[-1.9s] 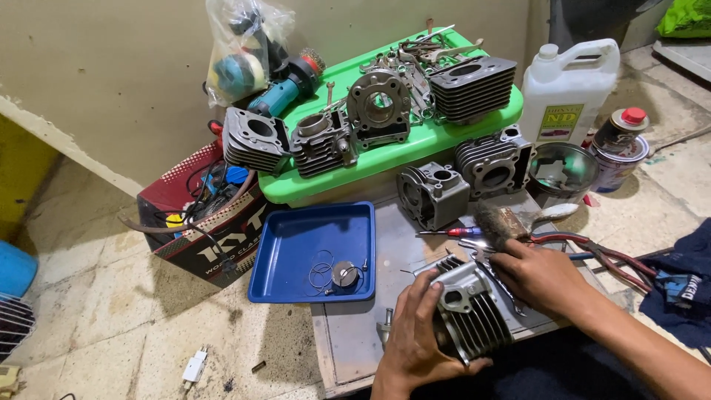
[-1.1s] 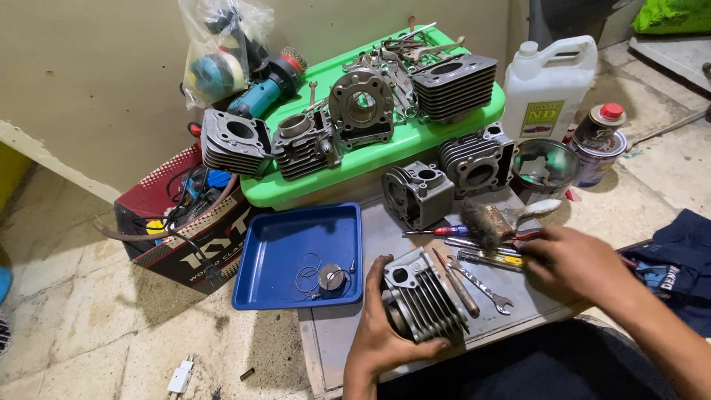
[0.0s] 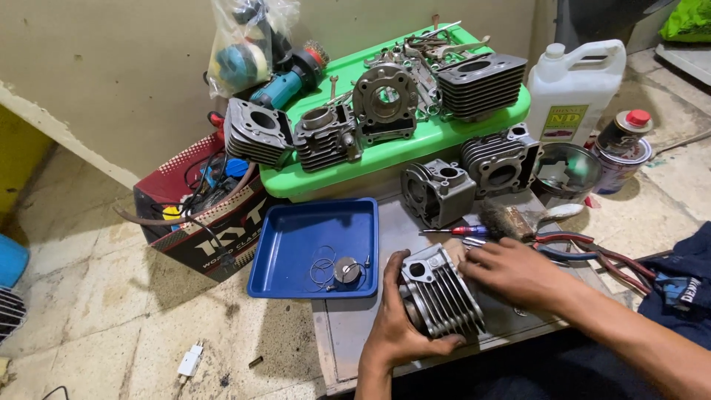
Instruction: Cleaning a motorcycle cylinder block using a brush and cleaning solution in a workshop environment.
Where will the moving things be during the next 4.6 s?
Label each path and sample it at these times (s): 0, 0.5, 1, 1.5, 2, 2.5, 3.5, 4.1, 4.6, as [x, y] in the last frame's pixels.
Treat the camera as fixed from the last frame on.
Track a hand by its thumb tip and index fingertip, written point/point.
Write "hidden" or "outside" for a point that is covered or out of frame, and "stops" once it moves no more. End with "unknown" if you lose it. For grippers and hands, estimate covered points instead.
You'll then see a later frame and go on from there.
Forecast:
wooden-handled screwdriver: [502, 282] [517, 277] [470, 284] [474, 268] [453, 243] [463, 278] [467, 266] [484, 300] [477, 348]
right hand: [490, 284]/[460, 265] [482, 287]/[477, 272] [449, 293]/[441, 271] [458, 283]/[444, 271] [445, 264]/[436, 261] [450, 296]/[438, 268] [453, 280]/[439, 265] [463, 308]/[459, 292] [457, 329]/[452, 309]

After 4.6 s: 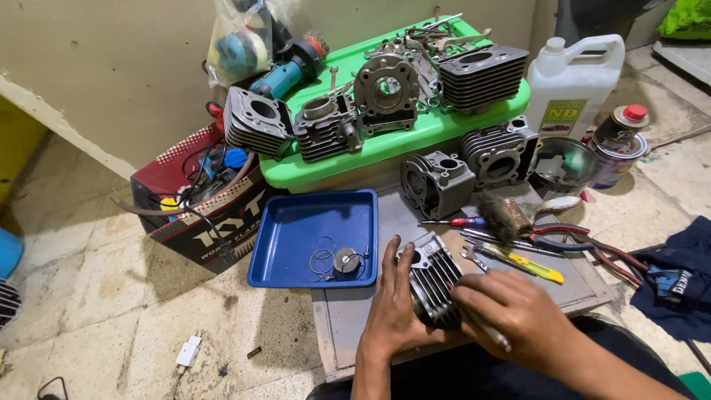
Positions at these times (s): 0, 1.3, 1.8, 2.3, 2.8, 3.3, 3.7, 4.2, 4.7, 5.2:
silver finned cylinder block: [437, 283] [409, 300] [403, 292] [398, 283] [392, 274] [402, 273] [398, 277] [405, 278] [401, 271] [397, 272]
wooden-handled screwdriver: [484, 326] [450, 280] stops
white-handled paintbrush: [527, 211] [527, 211] [527, 211] [526, 209] [517, 206] [518, 228] [497, 239] [512, 250] [504, 286] [495, 302]
left hand: [455, 340]/[408, 245] outside/[377, 360] unknown
right hand: [458, 315]/[454, 295] [524, 267]/[518, 233] [543, 234]/[535, 199] [545, 227]/[533, 197] [520, 214]/[518, 188] [503, 238]/[497, 217] [451, 258]/[472, 232] [462, 264]/[481, 244] [450, 288]/[473, 263] [438, 315]/[462, 276]

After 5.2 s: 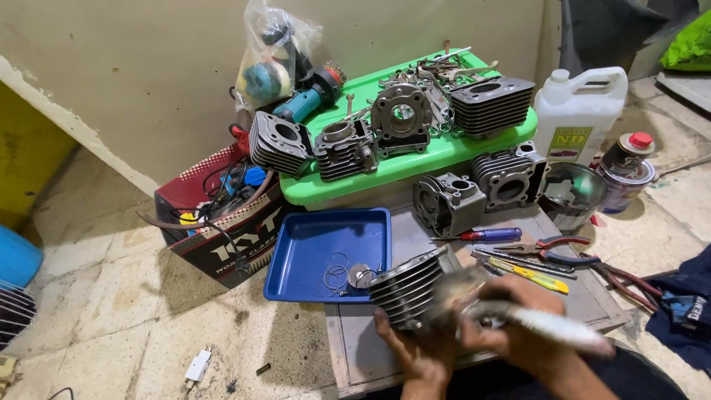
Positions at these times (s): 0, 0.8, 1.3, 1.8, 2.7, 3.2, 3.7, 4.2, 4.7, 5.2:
silver finned cylinder block: [413, 289] [427, 290] [428, 292] [441, 291] [448, 295] [454, 294] [462, 289] [465, 285] [459, 283] [439, 284]
white-handled paintbrush: [513, 314] [540, 283] [537, 283] [551, 292] [494, 298] [502, 295] [533, 287] [541, 338] [550, 332] [468, 296]
left hand: [380, 311]/[428, 280] [410, 306]/[422, 274] [417, 307]/[418, 275] [467, 317]/[404, 265] [483, 323]/[417, 264] [483, 326]/[425, 263] [502, 323]/[430, 259] [494, 317]/[428, 258] [494, 320]/[416, 266] [489, 325]/[414, 272]
right hand: [456, 330]/[478, 293] [498, 291]/[493, 267] [500, 292]/[497, 268] [517, 296]/[513, 272] [486, 309]/[487, 282] [490, 305]/[492, 279] [511, 303]/[508, 277] [521, 341]/[528, 312] [528, 343]/[527, 315] [465, 312]/[458, 284]

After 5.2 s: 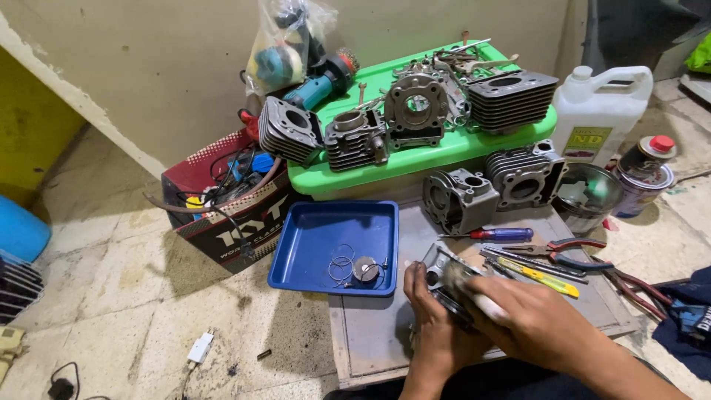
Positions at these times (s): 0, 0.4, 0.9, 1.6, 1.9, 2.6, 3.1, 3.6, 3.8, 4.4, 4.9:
silver finned cylinder block: [447, 283] [448, 279] [456, 292] [448, 265] [454, 283] [466, 278] [463, 287] [466, 280] [451, 276] [451, 274] [460, 275]
white-handled paintbrush: [478, 298] [453, 299] [431, 218] [444, 298] [494, 305] [527, 321] [572, 314] [543, 332] [557, 317] [544, 284] [557, 270]
left hand: [496, 327]/[422, 269] [461, 301]/[407, 268] [498, 323]/[421, 262] [486, 310]/[418, 264] [491, 324]/[407, 265] [499, 327]/[431, 266] [477, 328]/[440, 265] [482, 328]/[429, 260] [471, 315]/[417, 261] [465, 311]/[422, 264] [468, 315]/[424, 269]
right hand: [473, 313]/[468, 284] [458, 319]/[453, 289] [436, 244]/[440, 213] [444, 308]/[430, 285] [499, 329]/[493, 310] [501, 328]/[491, 299] [527, 315]/[531, 287] [520, 343]/[516, 317] [525, 324]/[529, 295] [511, 296]/[530, 262] [533, 277]/[554, 245]

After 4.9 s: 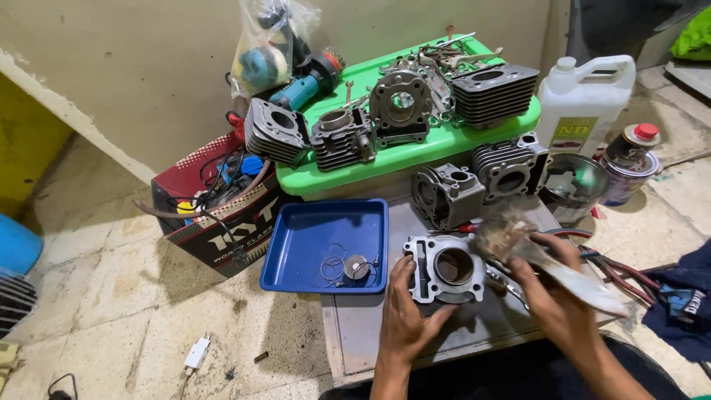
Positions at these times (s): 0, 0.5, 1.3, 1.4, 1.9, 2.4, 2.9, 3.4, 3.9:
silver finned cylinder block: [447, 270] [452, 278] [468, 283] [469, 282] [456, 285] [421, 276] [400, 273] [453, 289] [457, 285]
white-handled paintbrush: [539, 260] [534, 265] [511, 302] [516, 304] [580, 249] [543, 276] [493, 292] [544, 256] [530, 239]
left hand: [457, 308]/[412, 266] [475, 316]/[461, 284] [493, 312]/[440, 254] [493, 315]/[440, 256] [481, 323]/[423, 253] [450, 322]/[383, 248] [435, 312]/[359, 250] [473, 328]/[421, 253] [481, 323]/[422, 250]
right hand: [516, 269]/[536, 236] [516, 261]/[530, 245] [491, 308]/[493, 287] [493, 309]/[503, 287] [565, 260]/[572, 226] [536, 291]/[535, 259] [483, 302]/[483, 277] [541, 278]/[541, 237] [515, 280]/[515, 263]

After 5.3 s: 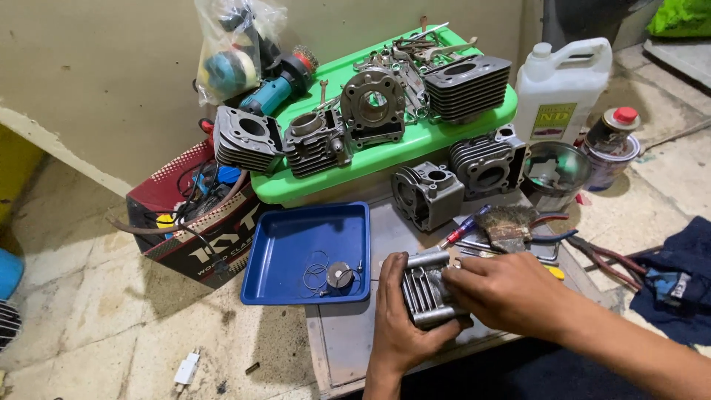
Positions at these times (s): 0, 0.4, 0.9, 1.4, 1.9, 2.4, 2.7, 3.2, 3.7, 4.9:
thin dark metal scraper: hidden hidden hidden [469, 276] [476, 292] [484, 295] [482, 298] [488, 293] [499, 295] [483, 265]
right hand: [449, 292]/[450, 283] [449, 291]/[447, 279] [449, 287]/[444, 277] [458, 292]/[450, 281] [448, 299]/[440, 285] [459, 307]/[453, 308] [459, 307]/[455, 306] [462, 306]/[453, 304] [474, 312]/[458, 301] [459, 279]/[445, 266]

